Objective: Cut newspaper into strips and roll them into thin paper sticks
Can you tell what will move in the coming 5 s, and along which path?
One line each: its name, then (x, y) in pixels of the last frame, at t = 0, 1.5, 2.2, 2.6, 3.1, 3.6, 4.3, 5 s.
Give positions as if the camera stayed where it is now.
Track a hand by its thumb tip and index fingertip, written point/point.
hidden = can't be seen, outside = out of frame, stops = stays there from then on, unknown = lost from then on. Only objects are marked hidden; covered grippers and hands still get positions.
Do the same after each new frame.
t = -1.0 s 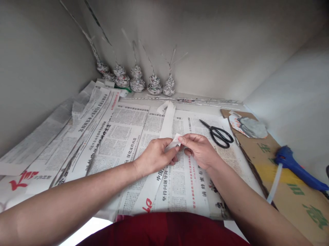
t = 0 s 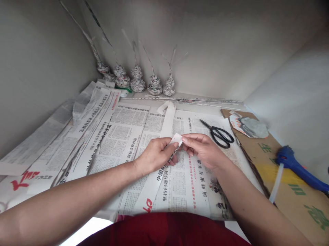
right hand: (182, 138)/(178, 141) (182, 139)/(178, 142) (180, 136)/(178, 141) (182, 134)/(182, 143) (181, 138)/(177, 140) (180, 138)/(177, 139) (179, 137)/(184, 144) (176, 138)/(185, 146)

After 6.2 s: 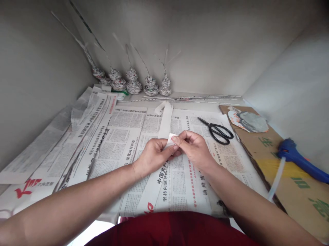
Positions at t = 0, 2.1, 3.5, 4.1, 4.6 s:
newspaper strip rolled into a thin stick: (171, 142) (172, 141) (173, 143) (174, 145) (175, 148)
left hand: (179, 146)/(179, 154) (180, 146)/(184, 151) (180, 156)/(180, 159) (183, 153)/(183, 161) (185, 157)/(187, 164)

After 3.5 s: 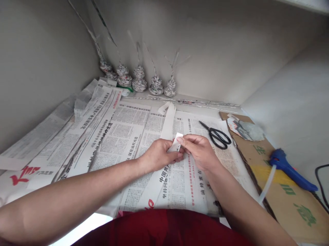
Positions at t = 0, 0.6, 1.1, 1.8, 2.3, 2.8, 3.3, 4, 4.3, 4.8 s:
newspaper strip rolled into a thin stick: (176, 143) (177, 145) (179, 148) (180, 150) (180, 149) stops
left hand: (183, 155)/(182, 158) (186, 153)/(185, 161) (188, 156)/(188, 163) (189, 158)/(190, 165) (188, 156)/(190, 164) (190, 159)/(190, 166) stops
right hand: (178, 138)/(178, 145) (176, 140)/(183, 147) (178, 141)/(184, 147) (177, 143)/(184, 148) (178, 142)/(184, 147) (180, 140)/(185, 146) (181, 140)/(182, 146) stops

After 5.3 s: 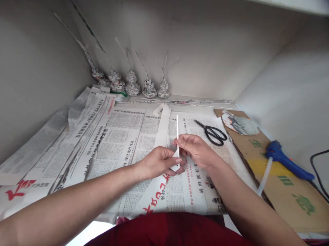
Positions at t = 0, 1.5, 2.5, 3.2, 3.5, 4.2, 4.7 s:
newspaper strip rolled into a thin stick: (178, 148) (179, 145) (176, 143) (174, 136) (176, 133) (179, 140) (181, 141)
left hand: (185, 160)/(186, 168) (186, 160)/(187, 167) (183, 157)/(184, 164) (183, 153)/(182, 162) (182, 152)/(181, 162) (184, 159)/(183, 168) (186, 162)/(185, 171)
right hand: (175, 141)/(178, 147) (175, 139)/(178, 145) (247, 127)/(246, 131) (169, 138)/(179, 147) (173, 133)/(172, 141) (175, 134)/(180, 139) (180, 129)/(178, 134)

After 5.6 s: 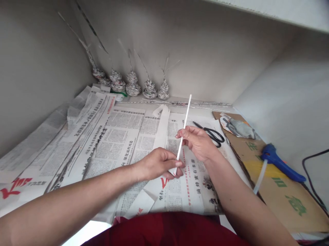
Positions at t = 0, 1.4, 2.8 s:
newspaper strip rolled into a thin stick: (181, 143) (180, 141) (180, 136)

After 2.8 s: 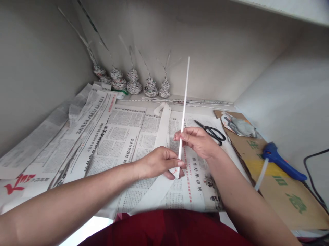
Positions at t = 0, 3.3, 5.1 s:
newspaper strip rolled into a thin stick: (182, 134) (180, 118) (182, 120)
blue hot glue gun: (281, 162) (306, 168) (289, 172)
left hand: (187, 164)/(188, 171) (284, 160)/(299, 167) (252, 132)/(249, 122)
right hand: (180, 134)/(179, 138) (172, 134)/(175, 137) (176, 133)/(177, 136)

